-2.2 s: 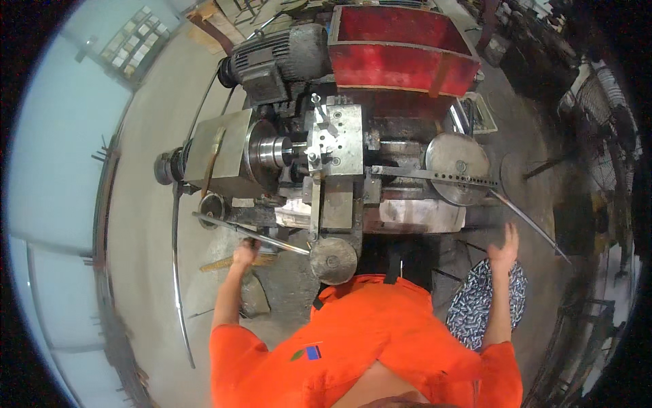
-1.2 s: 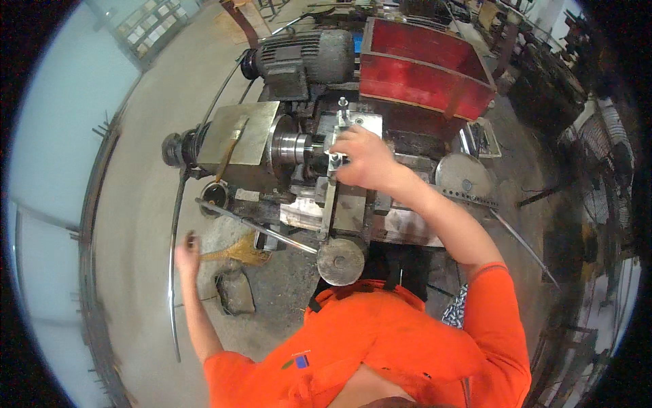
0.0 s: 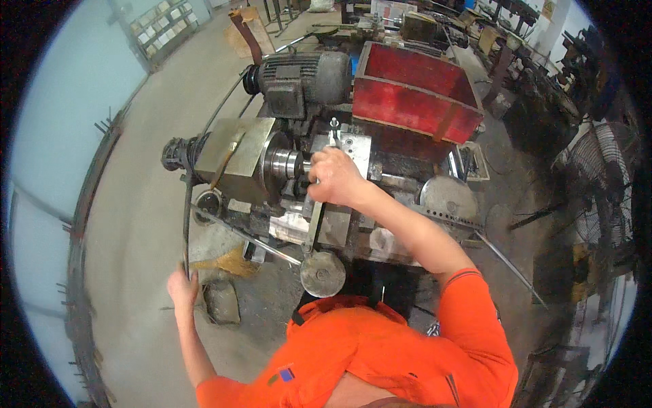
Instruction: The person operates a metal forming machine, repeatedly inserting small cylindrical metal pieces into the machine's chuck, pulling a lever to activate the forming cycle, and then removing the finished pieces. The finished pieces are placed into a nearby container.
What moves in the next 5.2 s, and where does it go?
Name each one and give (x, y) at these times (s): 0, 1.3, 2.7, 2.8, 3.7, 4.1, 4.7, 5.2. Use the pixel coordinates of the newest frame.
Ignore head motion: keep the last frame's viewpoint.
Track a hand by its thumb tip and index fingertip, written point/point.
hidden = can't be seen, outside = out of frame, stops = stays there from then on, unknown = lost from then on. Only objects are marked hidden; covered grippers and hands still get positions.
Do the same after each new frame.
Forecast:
small cylindrical metal piece: (310, 166) (353, 226) hidden hidden hidden hidden hidden hidden
small cylindrical metal piece: hidden hidden hidden hidden hidden hidden (459, 282) (377, 230)
left hand: (195, 269)/(186, 267) (338, 221)/(343, 237) (283, 229)/(283, 219) (278, 233)/(279, 224) (271, 225)/(267, 221) (268, 224)/(266, 221) (288, 219)/(291, 213) (365, 225)/(379, 240)
right hand: (318, 186)/(318, 179) (353, 249)/(346, 234) (441, 112)/(443, 93) (446, 130)/(447, 111) (475, 326)/(477, 324) (465, 328)/(469, 324) (463, 302)/(459, 289) (377, 257)/(371, 241)

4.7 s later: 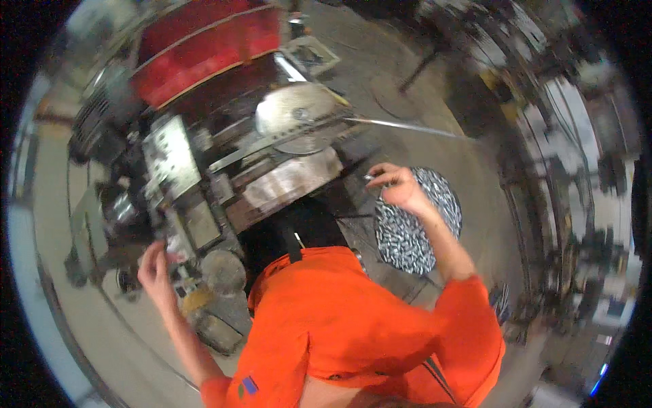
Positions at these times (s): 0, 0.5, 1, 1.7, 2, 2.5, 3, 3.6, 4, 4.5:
long curved steel clamping lever: (130, 339) (130, 339) (130, 339) (154, 355) (151, 345) (128, 349) (133, 354) stops
shiny steel carriage feed lever: (413, 128) (413, 128) (413, 128) (413, 128) (413, 128) (413, 128) (413, 128) (417, 154) (383, 197) (374, 198)
small cylindrical metal piece: (369, 178) (224, 205) (186, 221) (153, 189) stops
left hand: (165, 248)/(165, 239) (211, 207)/(234, 210) (188, 220)/(199, 228) (174, 359)/(171, 359) (177, 352)/(179, 357) (146, 368)/(141, 366) (190, 284)/(183, 283) (133, 284)/(141, 284) (138, 277)/(139, 279) (139, 279)/(141, 281)
right hand: (386, 197)/(371, 187) (246, 227)/(224, 219) (213, 236)/(192, 232) (162, 192)/(158, 188) (155, 194)/(155, 189) (155, 190)/(157, 185) (277, 134)/(259, 123) (424, 169)/(430, 162) (391, 222)/(384, 216) (382, 231)/(377, 219)

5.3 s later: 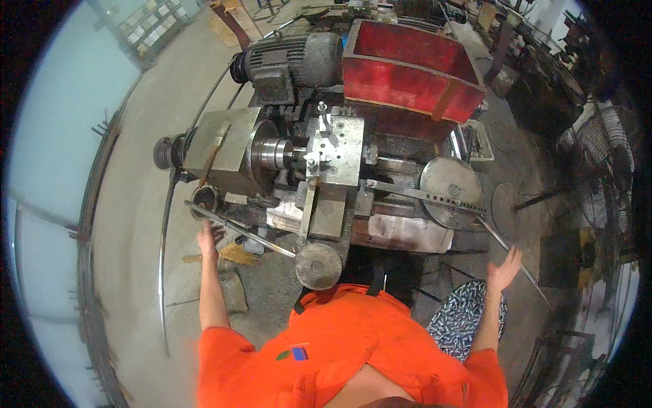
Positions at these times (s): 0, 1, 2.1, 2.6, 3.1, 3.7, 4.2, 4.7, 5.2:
long curved steel clamping lever: (162, 257) (162, 257) (183, 269) stops
small cylindrical metal piece: (297, 155) (297, 155) (305, 161) (322, 214) (330, 214) (358, 174) hidden hidden hidden
left hand: (215, 219)/(221, 223) (214, 236)/(210, 230) (189, 272)/(188, 278) (317, 208)/(319, 214) (317, 212)/(324, 219) (281, 220)/(277, 219) (274, 216)/(271, 216) (264, 213)/(259, 212) (261, 213)/(256, 211)
right hand: (498, 262)/(517, 246) (367, 181)/(360, 161) (305, 173)/(305, 163) (337, 242)/(327, 227) (346, 244)/(329, 222) (372, 199)/(360, 180) (437, 90)/(434, 69) (491, 293)/(491, 290) (474, 308)/(475, 300)

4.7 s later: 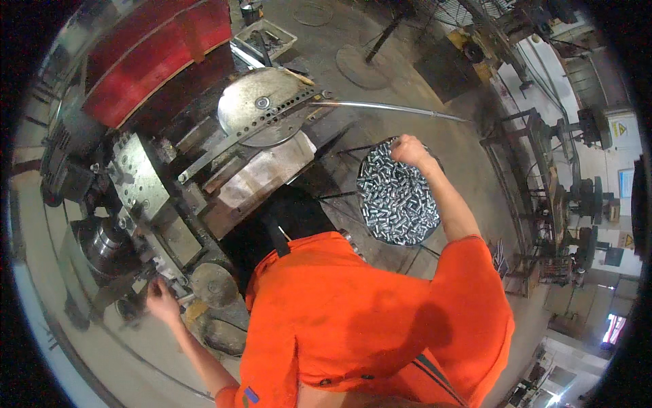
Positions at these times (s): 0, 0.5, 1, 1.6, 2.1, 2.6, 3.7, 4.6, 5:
long curved steel clamping lever: (138, 354) (138, 354) (138, 354) (138, 354) (138, 354) (138, 354) (170, 369) (158, 387) (158, 387)
small cylindrical metal piece: hidden hidden hidden (380, 149) (214, 230) (184, 243) (124, 219) stops
left hand: (159, 278)/(158, 280) (157, 281)/(155, 282) (157, 280)/(154, 282) (149, 284)/(147, 280) (203, 227)/(204, 212) (172, 243)/(175, 220) (190, 373)/(189, 377) (180, 322)/(178, 324) (179, 304)/(171, 301)
right hand: (397, 150)/(395, 146) (395, 173)/(389, 165) (390, 171)/(389, 161) (380, 171)/(379, 148) (263, 249)/(215, 240) (227, 257)/(190, 254) (134, 222)/(130, 218) (162, 196)/(143, 190) (356, 108)/(347, 89)

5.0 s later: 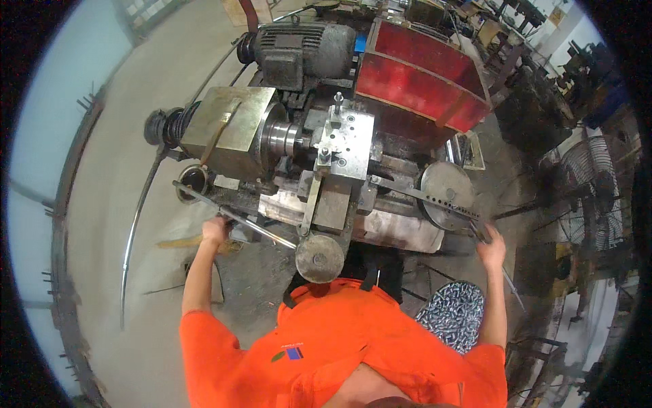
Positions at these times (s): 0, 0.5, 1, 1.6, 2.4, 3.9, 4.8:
long curved steel clamping lever: (131, 237) (131, 237) (131, 237) (131, 237) (131, 237) (155, 252) (176, 262)
shiny steel carriage feed lever: (503, 267) (458, 291) (444, 291) (481, 282) (499, 272) stops
small cylindrical metal piece: (304, 141) (304, 141) (304, 141) (304, 141) (304, 141) hidden (326, 197)
left hand: (227, 228)/(225, 219) (202, 191)/(201, 195) (203, 193)/(202, 192) (204, 192)/(206, 199) (245, 220)/(238, 225) (147, 260)/(157, 271) (326, 197)/(316, 203)
right hand: (481, 247)/(487, 231) (452, 308)/(456, 300) (433, 312)/(434, 310) (476, 292)/(489, 277) (454, 280)/(460, 267) (296, 156)/(300, 148) (337, 229)/(339, 218)

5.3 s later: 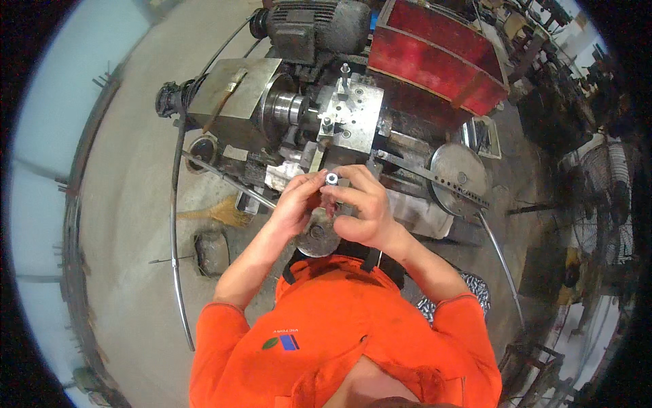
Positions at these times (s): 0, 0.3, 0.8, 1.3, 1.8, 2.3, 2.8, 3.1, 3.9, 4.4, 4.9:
small cylindrical metal piece: (332, 178) (339, 176) (397, 104) hidden hidden hidden hidden hidden hidden hidden hidden
small cylindrical metal piece: hidden hidden hidden hidden hidden hidden hidden (446, 248) (357, 185) (319, 125) (314, 116)
left hand: (320, 169)/(331, 185) (328, 171)/(334, 185) (285, 171)/(291, 178) (264, 175)/(260, 170) (261, 170)/(255, 165) (260, 169)/(253, 165) (264, 172)/(259, 169) (321, 182)/(321, 176) (357, 188)/(351, 197) (204, 176)/(204, 160) (190, 245)/(181, 248)
right hand: (339, 217)/(329, 189) (347, 209)/(336, 185) (404, 129)/(398, 108) (472, 174)/(472, 150) (465, 293)/(466, 291) (459, 290)/(465, 289) (464, 293)/(464, 295) (448, 279)/(446, 255) (373, 216)/(358, 199) (333, 146)/(325, 134) (320, 126)/(318, 120)

